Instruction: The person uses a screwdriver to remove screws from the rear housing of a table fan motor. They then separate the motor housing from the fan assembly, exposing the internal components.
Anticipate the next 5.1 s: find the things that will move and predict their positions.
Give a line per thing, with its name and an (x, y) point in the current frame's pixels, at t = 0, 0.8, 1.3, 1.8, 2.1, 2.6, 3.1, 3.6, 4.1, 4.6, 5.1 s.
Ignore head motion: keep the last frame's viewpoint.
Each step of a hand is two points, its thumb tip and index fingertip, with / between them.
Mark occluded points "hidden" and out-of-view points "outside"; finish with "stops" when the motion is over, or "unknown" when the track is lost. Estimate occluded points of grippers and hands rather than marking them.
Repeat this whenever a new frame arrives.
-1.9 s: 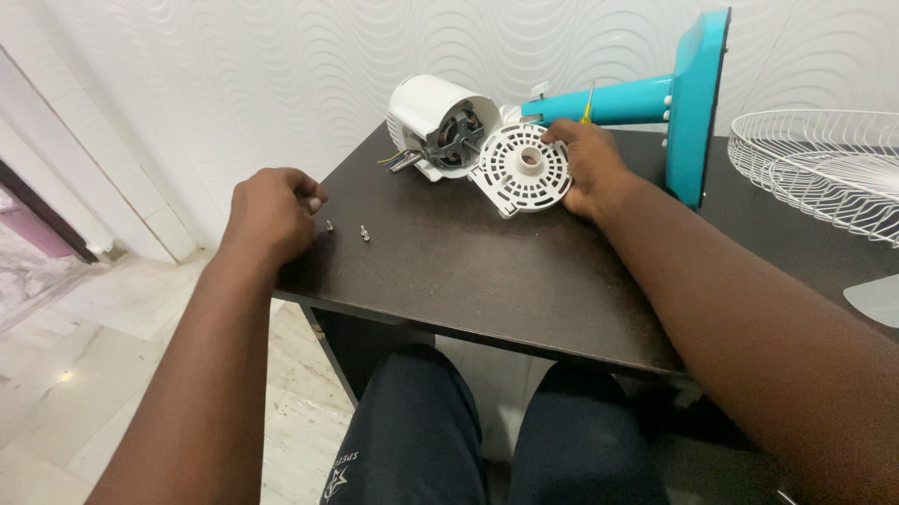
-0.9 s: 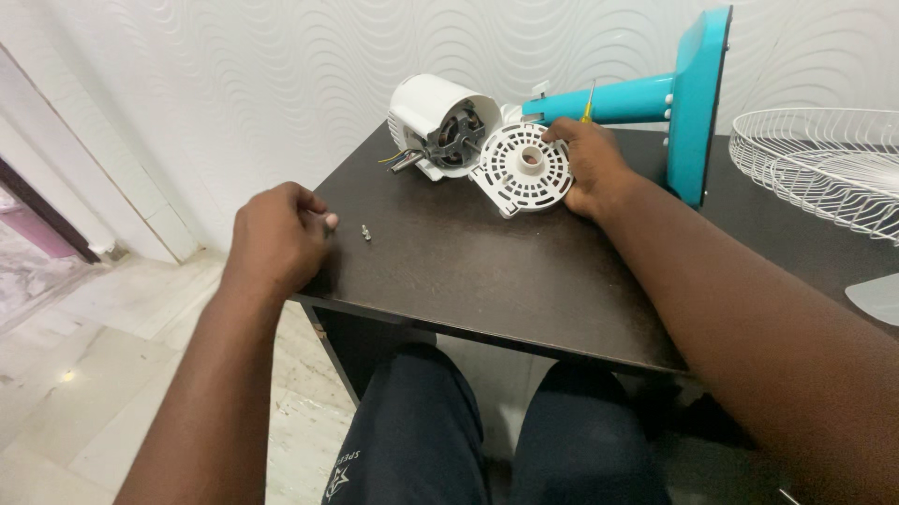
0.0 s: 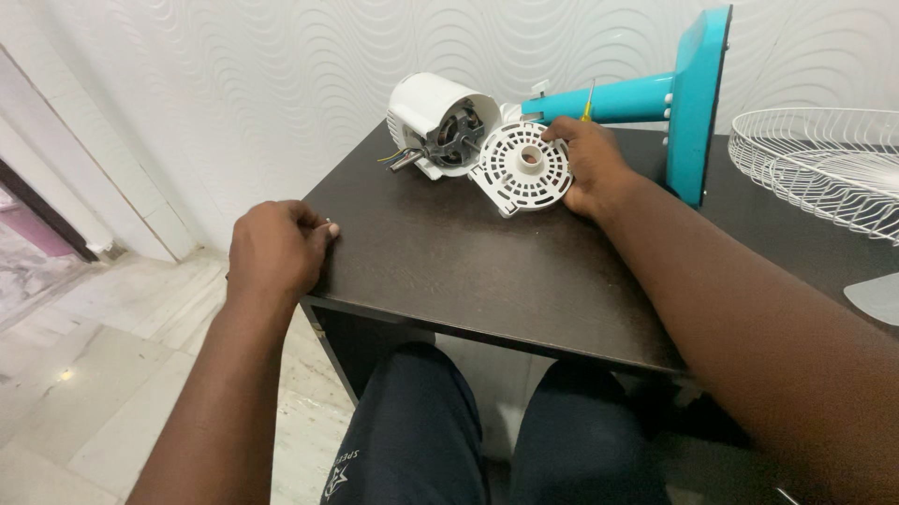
white round vented motor cover: (525, 166) (524, 166) (526, 167) (524, 166) (525, 166) (525, 166) (525, 165) (525, 166) (528, 167) (547, 197) (552, 178)
yellow-handled screwdriver: (587, 112) (587, 112) (589, 112) (588, 112) (588, 111) (588, 112) (588, 111) (589, 112) (591, 120) (608, 142) (650, 177)
left hand: (335, 229)/(321, 231) (295, 204)/(302, 208) (305, 209)/(305, 210) (302, 221)/(316, 213) (308, 226)/(319, 209) (339, 236)/(311, 216) (342, 233)/(328, 212) (341, 227)/(333, 222) (351, 197)/(329, 191) (521, 165)/(516, 190) (516, 165)/(522, 175)
right hand: (544, 132)/(539, 129) (544, 133)/(543, 131) (546, 133)/(543, 130) (547, 134)/(545, 132) (546, 132)/(543, 131) (548, 135)/(545, 133) (546, 133)/(543, 130) (547, 133)/(543, 129) (549, 136)/(554, 127) (576, 144)/(567, 156) (630, 162)/(612, 181)

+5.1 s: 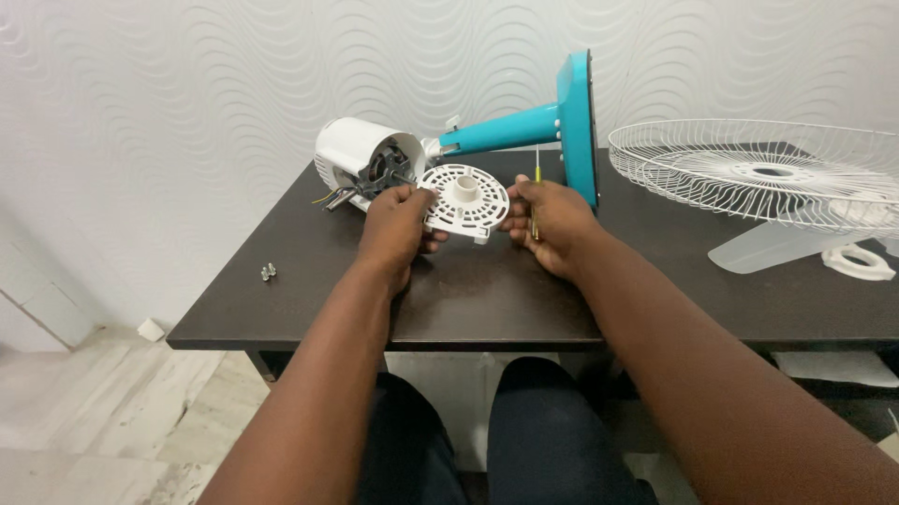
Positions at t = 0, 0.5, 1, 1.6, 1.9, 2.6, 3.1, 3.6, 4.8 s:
white round vented motor cover: (462, 199) (575, 189) (702, 145) (687, 172) (716, 171) (821, 167) (859, 190) hidden hidden
yellow-handled screwdriver: (537, 189) (671, 175) (805, 161) (791, 145) (838, 133) outside outside (895, 100) (417, 162)
left hand: (432, 192)/(437, 200) (539, 169)/(543, 184) (634, 138)/(646, 175) (646, 169)/(636, 199) (679, 164)/(662, 181) (690, 172)/(665, 189) (695, 182)/(684, 204) (682, 178)/(654, 207) (325, 151)/(296, 154)
right hand: (520, 180)/(509, 196) (630, 174)/(634, 175) (745, 153)/(749, 158) (729, 152)/(739, 165) (752, 146)/(761, 161) (872, 152)/(873, 171) outside (853, 133)/outside (400, 169)/(404, 190)

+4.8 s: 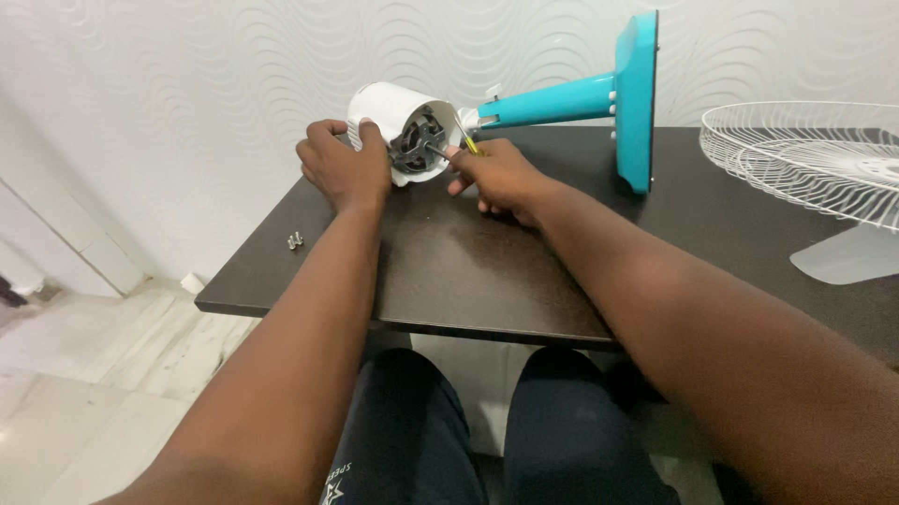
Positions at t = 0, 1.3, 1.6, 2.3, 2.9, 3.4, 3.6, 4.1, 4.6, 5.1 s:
yellow-handled screwdriver: (471, 143) (479, 144) (499, 151) (506, 125) (501, 112) (482, 130) (473, 142) (486, 140) (489, 172) (483, 142)
white cylindrical motor housing: (392, 115) (408, 124) (406, 140) (412, 146) (411, 142) (408, 146) (401, 143) (404, 144) (411, 153) (410, 165)
metal fan motor: (420, 144) (433, 156) (440, 161) (453, 152) (452, 140) (443, 152) (436, 158) (441, 155) (450, 160) (451, 170)
left hand: (372, 126)/(341, 129) (401, 131)/(391, 158) (369, 130)/(354, 155) (409, 152)/(364, 135) (428, 196)/(364, 123) (406, 141)/(349, 122) (421, 154)/(342, 126) (429, 165)/(355, 132) (391, 135)/(361, 142) (379, 128)/(358, 146)
right hand: (451, 150)/(454, 174) (460, 167)/(463, 180) (478, 154)/(480, 174) (479, 128)/(472, 148) (475, 108)/(460, 123) (457, 133)/(452, 143) (450, 147)/(448, 150) (467, 145)/(458, 146) (468, 144)/(455, 147) (446, 155)/(447, 150)

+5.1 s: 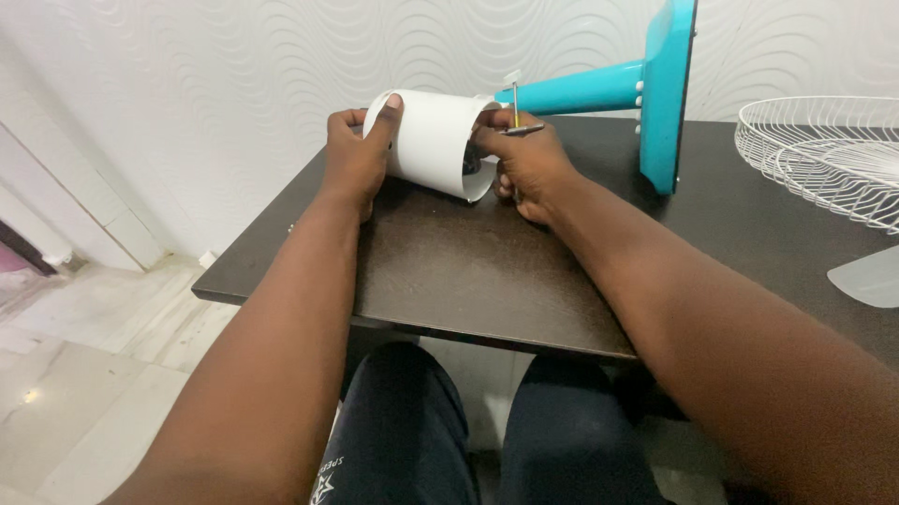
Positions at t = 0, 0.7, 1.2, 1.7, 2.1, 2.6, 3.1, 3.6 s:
yellow-handled screwdriver: (515, 118) (507, 121) (529, 117) (537, 120) (536, 118) (541, 121) (542, 120) (551, 123)
white cylindrical motor housing: (430, 142) (427, 140) (445, 138) (443, 136) (443, 123) (433, 116) (428, 118) (393, 109)
metal fan motor: (476, 150) (466, 147) (488, 146) (488, 136) (490, 126) (492, 120) (493, 121) (481, 123)
left hand: (394, 97)/(372, 118) (364, 87)/(386, 123) (385, 89)/(400, 122) (374, 87)/(394, 118) (359, 75)/(422, 120) (373, 80)/(389, 106) (375, 75)/(385, 104) (352, 77)/(332, 111)
right hand: (471, 133)/(472, 127) (452, 140)/(465, 126) (491, 122)/(491, 140) (508, 118)/(496, 126) (507, 108)/(496, 108) (512, 104)/(503, 107) (512, 106)/(502, 101) (521, 109)/(511, 106)

